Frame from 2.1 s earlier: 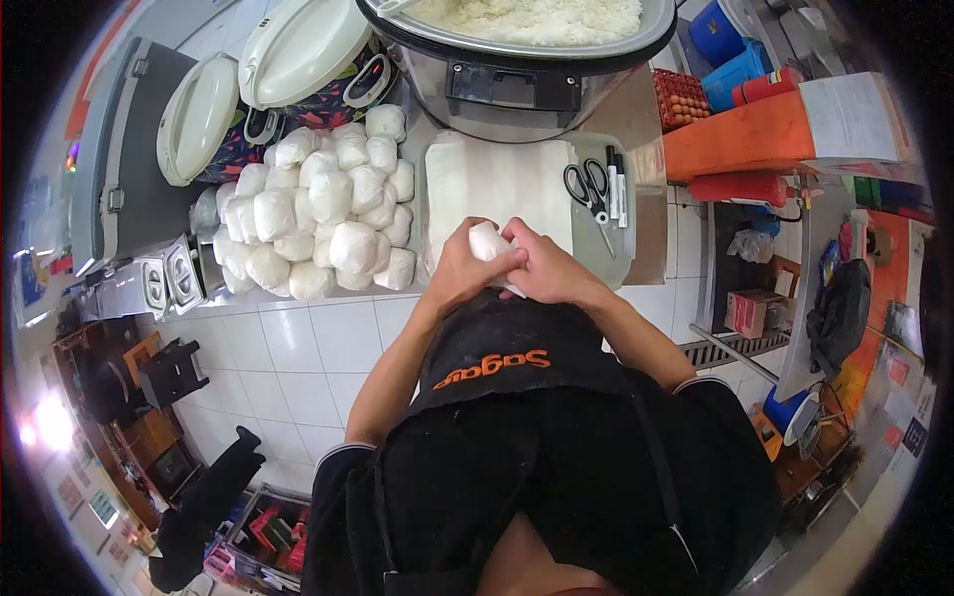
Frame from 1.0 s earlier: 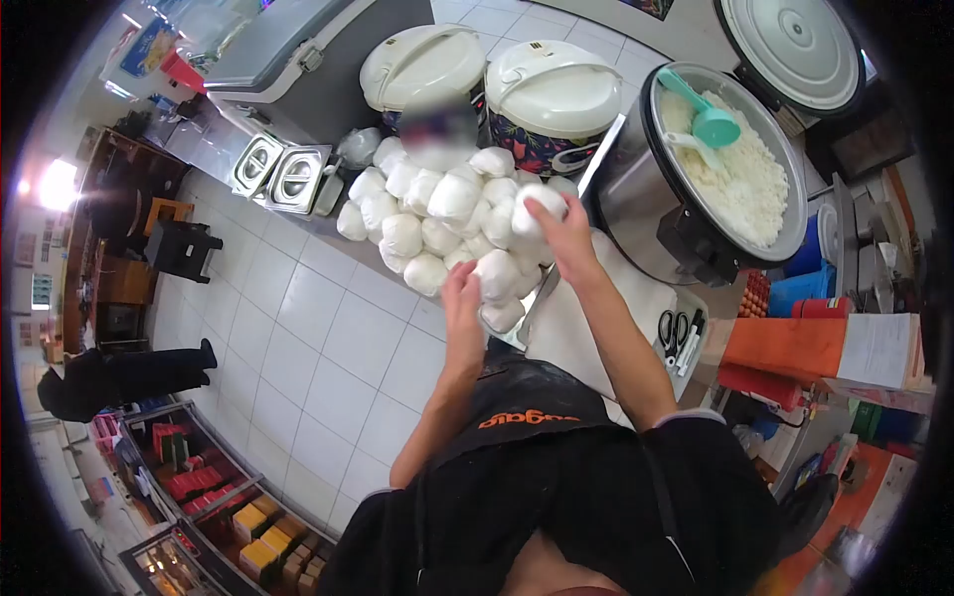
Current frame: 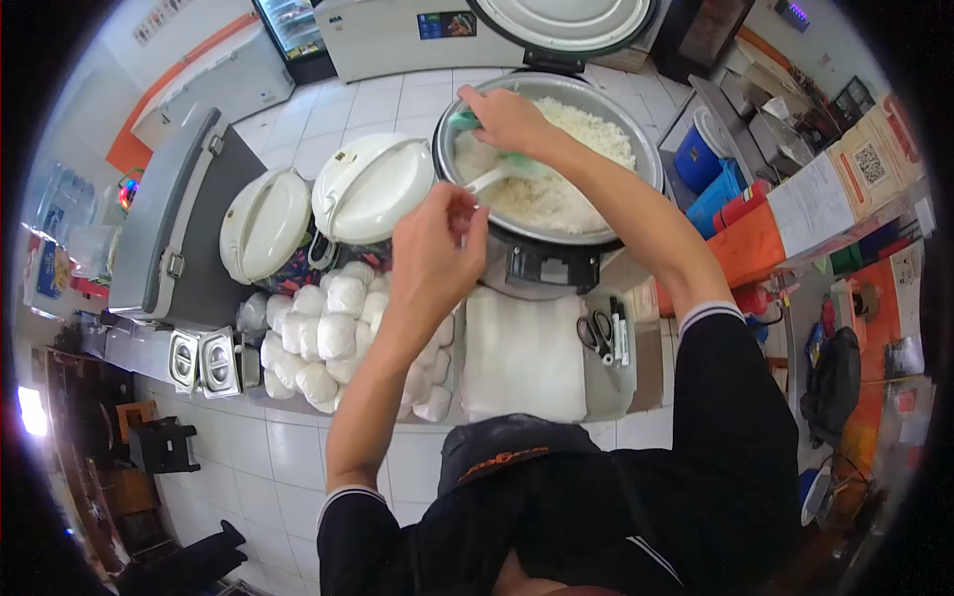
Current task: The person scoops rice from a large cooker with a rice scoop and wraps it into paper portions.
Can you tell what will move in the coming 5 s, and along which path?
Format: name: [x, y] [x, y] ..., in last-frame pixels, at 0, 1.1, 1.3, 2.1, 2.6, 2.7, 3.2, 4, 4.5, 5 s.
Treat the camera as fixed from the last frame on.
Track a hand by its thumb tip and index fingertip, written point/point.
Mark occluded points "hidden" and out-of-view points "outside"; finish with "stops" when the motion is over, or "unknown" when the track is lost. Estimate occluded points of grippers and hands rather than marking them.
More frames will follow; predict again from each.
teal rice scoop: [499, 152] [505, 152] [508, 187] [584, 111] [577, 122] [582, 129] [606, 129] [648, 202] [605, 348] [609, 294]
white rice paddle: [492, 177] [439, 185] [445, 170] [562, 98] [574, 97] [590, 109] [554, 150] [526, 200] stops
left hand: [479, 208]/[469, 206] [465, 215]/[435, 201] [466, 212]/[439, 194] [566, 133]/[563, 130] [577, 121]/[569, 130] [585, 125]/[576, 137] [554, 166]/[539, 171] [521, 269]/[516, 245] [506, 409]/[485, 364] [497, 423]/[494, 401]
right hand: [485, 124]/[478, 107] [542, 143]/[545, 141] [545, 174]/[546, 166] [599, 133]/[598, 136] [590, 139]/[591, 142] [589, 142]/[591, 147] [611, 147]/[614, 143] [648, 259]/[627, 244] [605, 365]/[614, 334] [598, 336]/[633, 301]

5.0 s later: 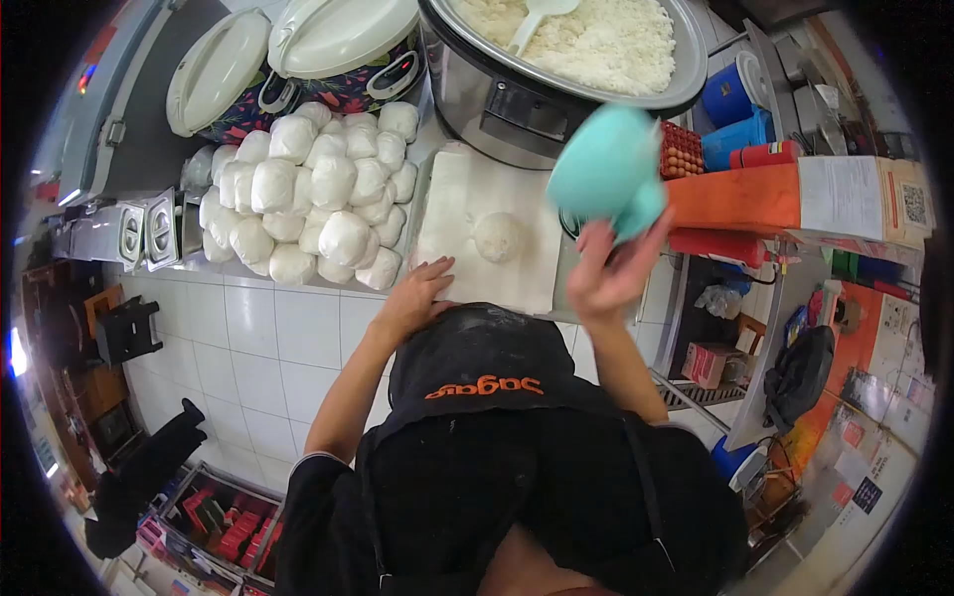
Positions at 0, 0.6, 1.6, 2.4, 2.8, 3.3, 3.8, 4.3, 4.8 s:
teal rice scoop: [611, 179] [553, 26] stops
rice portion with paper wrapper: [498, 237] [498, 236] [501, 236] [502, 237] [503, 258] [499, 255] [495, 237] [501, 248] [498, 252]
left hand: [449, 305]/[450, 278] [445, 281]/[447, 278] [449, 270]/[448, 265] [466, 276]/[468, 268] [439, 295]/[441, 291] [442, 231]/[437, 243] [471, 210]/[475, 184] [483, 254]/[486, 243] [468, 229]/[477, 210]
right hand: [592, 222]/[649, 190] [510, 299]/[509, 288] [518, 293]/[517, 289] [524, 289]/[527, 281] [541, 315]/[538, 308] [549, 248]/[553, 252] [528, 219]/[531, 202] [530, 234]/[522, 217] [523, 219]/[526, 216]

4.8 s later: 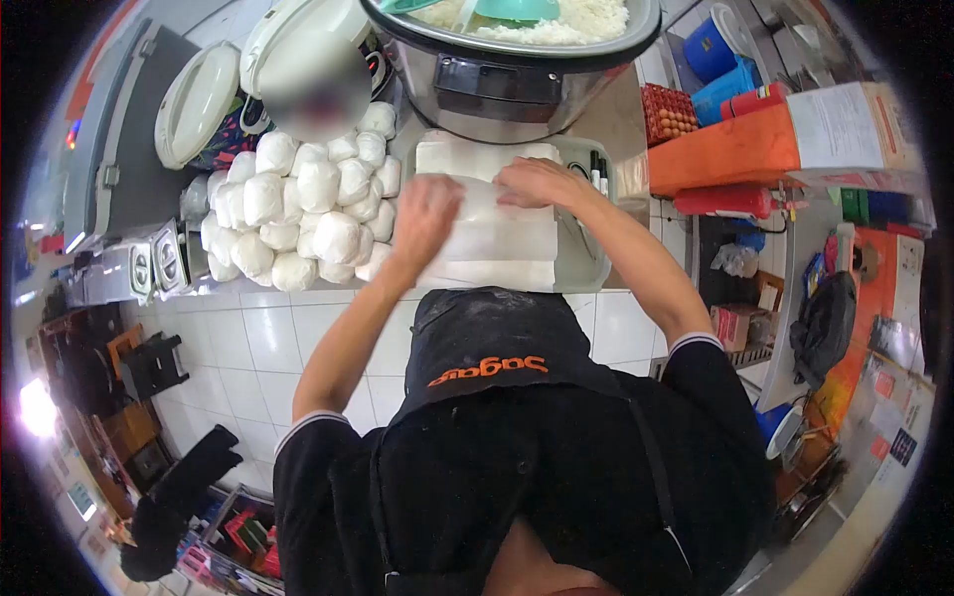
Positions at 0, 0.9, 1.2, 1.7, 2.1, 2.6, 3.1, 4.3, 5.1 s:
rice portion with paper wrapper: [486, 226] [489, 240] [497, 238] [492, 233] [497, 241] [484, 249] [459, 225] [194, 214] [200, 209]
left hand: [455, 210]/[460, 189] [488, 282]/[500, 265] [460, 257]/[471, 249] [473, 227]/[466, 208] [474, 246]/[470, 239] [460, 252]/[454, 235] [430, 224]/[439, 212] [202, 201]/[187, 209] [199, 218]/[188, 203]
right hand: [511, 193]/[514, 190] [510, 269]/[501, 247] [535, 266]/[534, 252] [521, 233]/[519, 211] [519, 245]/[523, 241] [509, 255]/[486, 233] [476, 238]/[472, 219] [350, 268]/[357, 245] outside/[430, 0]

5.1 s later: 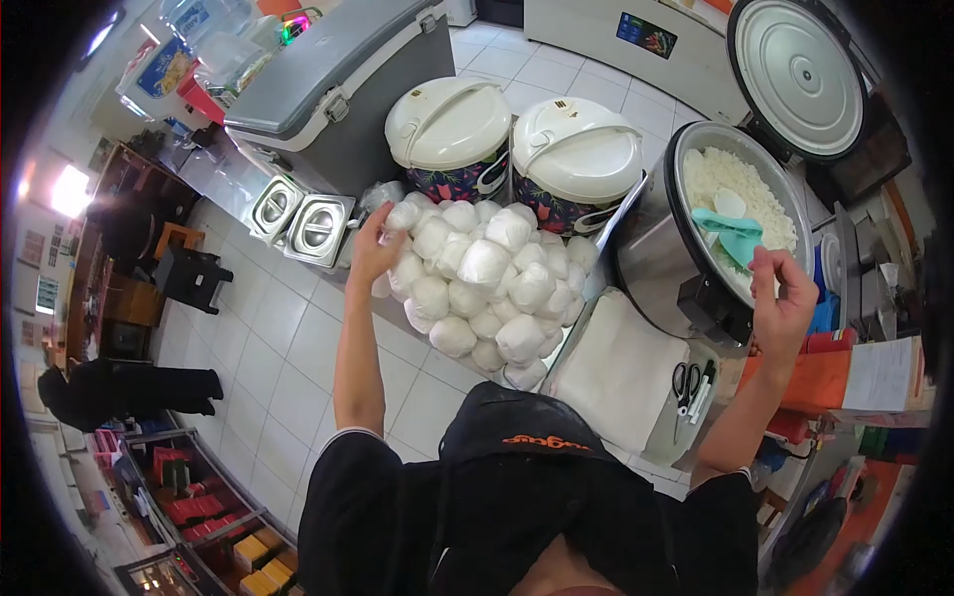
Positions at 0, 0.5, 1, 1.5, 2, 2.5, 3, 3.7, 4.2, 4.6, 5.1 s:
teal rice scoop: [735, 235] [735, 235] [735, 235] [735, 235] [717, 238] [816, 226] [770, 212] [753, 238] [771, 252] [793, 198] [778, 197]
white rice paddle: [729, 207] [729, 207] [729, 207] [729, 207] [729, 207] [718, 215] [729, 205] [696, 188] [724, 201] [766, 167] [772, 181]
left hand: [398, 226]/[393, 203] [399, 227]/[398, 202] [395, 210]/[395, 214] [386, 204]/[386, 204] [525, 195]/[527, 182] [728, 218]/[726, 204] [733, 199]/[735, 191] [693, 211]/[692, 194] [727, 216]/[719, 208] [774, 198]/[762, 204] [780, 206]/[772, 208]
right hand: [752, 257]/[751, 267] [741, 264]/[744, 278] [738, 262]/[741, 275] [768, 228]/[762, 236] [717, 203]/[726, 225] [835, 265]/[837, 259] [802, 236]/[805, 222] [798, 245]/[794, 241] [805, 279]/[804, 276] [811, 238]/[805, 240] [784, 227]/[781, 228]

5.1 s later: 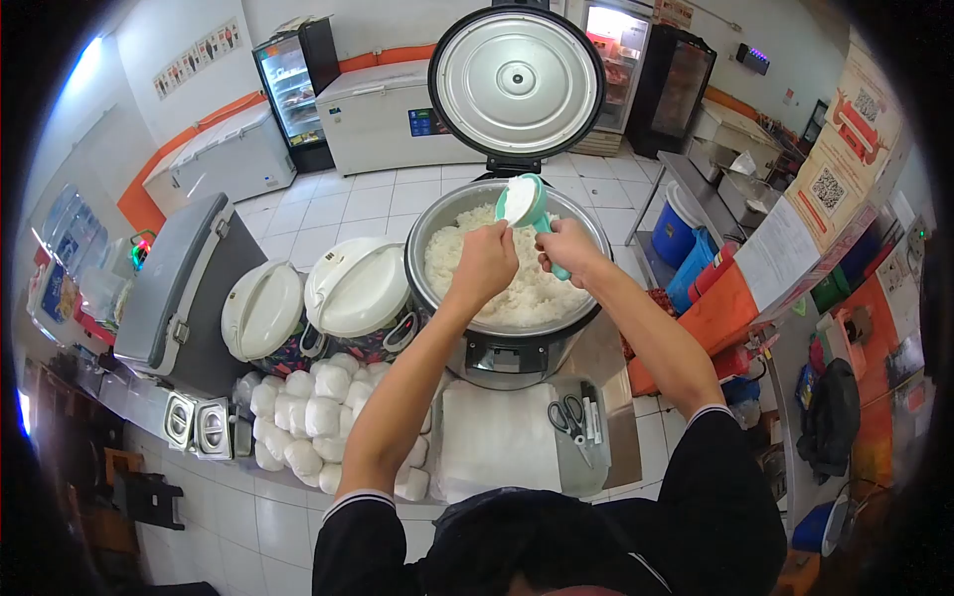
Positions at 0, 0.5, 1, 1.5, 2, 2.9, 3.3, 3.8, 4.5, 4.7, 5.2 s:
teal rice scoop: [532, 213] [542, 215] [554, 220] [497, 259] [501, 243] [542, 222] [543, 216] [565, 215] [543, 426] [540, 434] [578, 350]
white rice paddle: [516, 204] [507, 190] [469, 194] [461, 231] [437, 223] [501, 224] [526, 206] [516, 254] [487, 279] stops
left hand: [509, 229]/[508, 235] [500, 214]/[500, 223] [468, 223]/[468, 224] [453, 257]/[449, 255] [432, 253]/[435, 265] [496, 241]/[490, 254] [523, 232]/[520, 236] [511, 271]/[497, 275] [480, 486]/[464, 451] [481, 490]/[463, 454] [470, 510]/[472, 493]
right hand: [537, 239]/[535, 242] [552, 241]/[552, 242] [569, 236]/[571, 237] [537, 261]/[543, 263] [528, 257]/[528, 263] [549, 246]/[552, 250] [543, 247]/[543, 252] [570, 246]/[571, 247] [562, 436]/[543, 425] [550, 452]/[561, 420] [577, 398]/[616, 355]

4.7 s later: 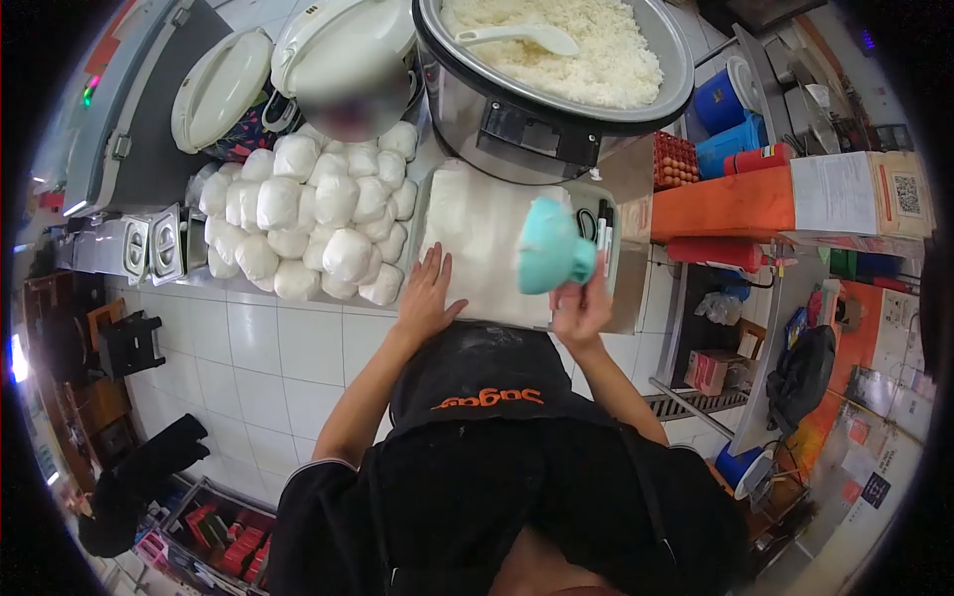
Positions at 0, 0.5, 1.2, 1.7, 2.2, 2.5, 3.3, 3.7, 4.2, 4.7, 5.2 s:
teal rice scoop: [555, 250] [655, 160] hidden hidden hidden hidden hidden hidden hidden hidden hidden
rice portion with paper wrapper: hidden [496, 264] [495, 264] [497, 265] [499, 282] [496, 280] [491, 271] [492, 270] [499, 276] [489, 280] [489, 290]
left hand: [462, 301]/[447, 254] [446, 325]/[450, 303] [444, 295]/[444, 289] [445, 309]/[445, 302] [441, 283]/[444, 290] [439, 262]/[433, 278] [469, 248]/[467, 236] [484, 292]/[478, 294] [477, 228]/[469, 201] [485, 236]/[488, 228] [498, 313]/[512, 297]
right hand: [562, 278]/[589, 242] [636, 224]/[706, 189] [525, 312]/[528, 303] [546, 324]/[544, 314] [554, 282]/[548, 284] [551, 265]/[551, 272] [539, 256]/[527, 229] [538, 269]/[548, 237] [614, 557]/[755, 544] [572, 304]/[613, 291] [522, 278]/[515, 270]

